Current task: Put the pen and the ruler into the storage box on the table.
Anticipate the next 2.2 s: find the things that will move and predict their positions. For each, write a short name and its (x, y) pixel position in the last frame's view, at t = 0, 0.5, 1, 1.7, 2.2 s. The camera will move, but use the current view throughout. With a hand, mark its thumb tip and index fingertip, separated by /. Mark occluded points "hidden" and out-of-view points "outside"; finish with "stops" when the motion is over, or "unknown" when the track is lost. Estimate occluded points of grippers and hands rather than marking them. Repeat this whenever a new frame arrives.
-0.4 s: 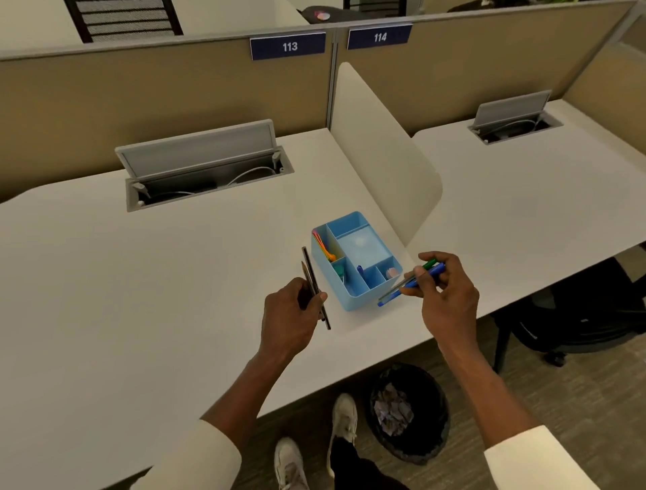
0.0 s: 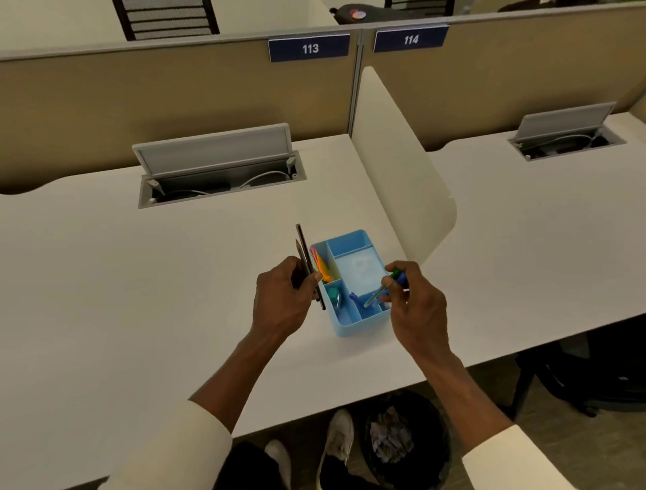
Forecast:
bunch of dark pencils: (310, 266) (313, 245) (328, 213) (324, 234) (332, 243)
bunch of blue and green pens: (385, 289) (370, 300) (379, 304) stops
left hand: (318, 271)/(308, 274) (319, 250)/(309, 255) (335, 214)/(325, 220) (334, 235)/(317, 236) (328, 241)/(310, 243)
right hand: (388, 277)/(390, 269) (367, 307)/(372, 293) (370, 311)/(381, 291) stops

